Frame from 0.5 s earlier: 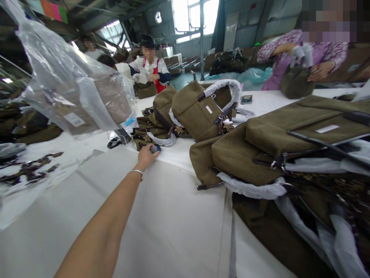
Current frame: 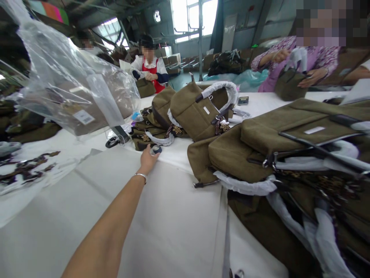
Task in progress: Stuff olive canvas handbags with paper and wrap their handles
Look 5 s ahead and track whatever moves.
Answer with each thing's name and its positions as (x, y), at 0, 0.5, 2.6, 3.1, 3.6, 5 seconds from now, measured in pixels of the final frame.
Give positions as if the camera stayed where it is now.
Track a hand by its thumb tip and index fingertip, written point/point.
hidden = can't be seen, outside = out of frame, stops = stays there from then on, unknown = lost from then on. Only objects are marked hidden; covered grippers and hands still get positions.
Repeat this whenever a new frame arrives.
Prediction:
small round dark tally counter: (156, 150) (151, 159) hidden hidden hidden hidden
left hand: (158, 152)/(154, 146) outside unknown

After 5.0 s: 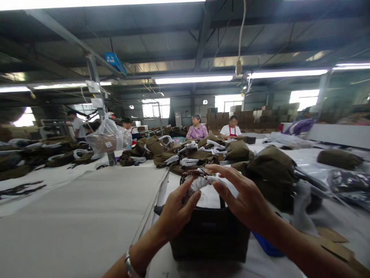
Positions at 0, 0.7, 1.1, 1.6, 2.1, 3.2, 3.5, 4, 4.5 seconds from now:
olive canvas handbag with wrapped handles: (209, 228) (206, 229) (207, 233) (212, 235) (211, 237) (210, 240) (209, 237) (213, 238) (214, 242)
left hand: (199, 193)/(197, 175) (200, 192)/(201, 179) (199, 189)/(201, 179) (200, 187)/(200, 177) (203, 189)/(201, 177) (181, 186)/(186, 179) (203, 192)/(206, 182) (201, 185)/(203, 177) (199, 184)/(200, 177)
right hand: (214, 184)/(207, 168) (242, 184)/(244, 174) unknown

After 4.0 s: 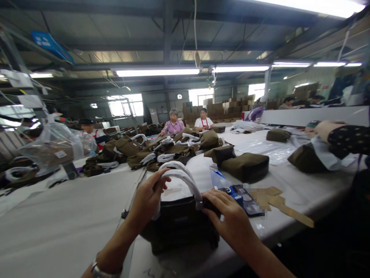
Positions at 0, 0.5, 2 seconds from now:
olive canvas handbag with wrapped handles: (182, 224) (182, 227) (170, 227)
right hand: (207, 207)/(202, 195) (206, 219)/(203, 208) (197, 205)/(193, 192)

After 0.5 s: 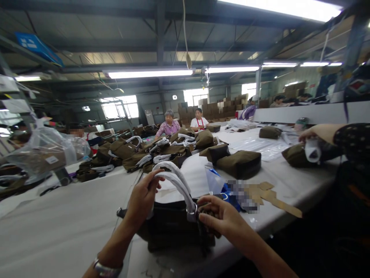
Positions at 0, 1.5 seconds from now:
olive canvas handbag with wrapped handles: (176, 225) (165, 226)
right hand: (199, 216)/(197, 206) (191, 203)/(188, 191)

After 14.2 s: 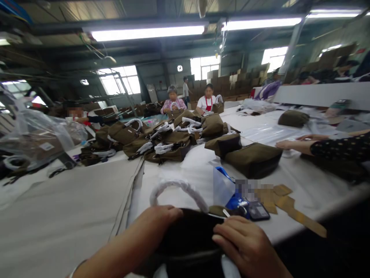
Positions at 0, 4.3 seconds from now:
olive canvas handbag with wrapped handles: (190, 239) (183, 243)
left hand: (171, 221)/(183, 221) (168, 237)/(176, 241)
right hand: (217, 234)/(216, 237) (199, 239)/(197, 245)

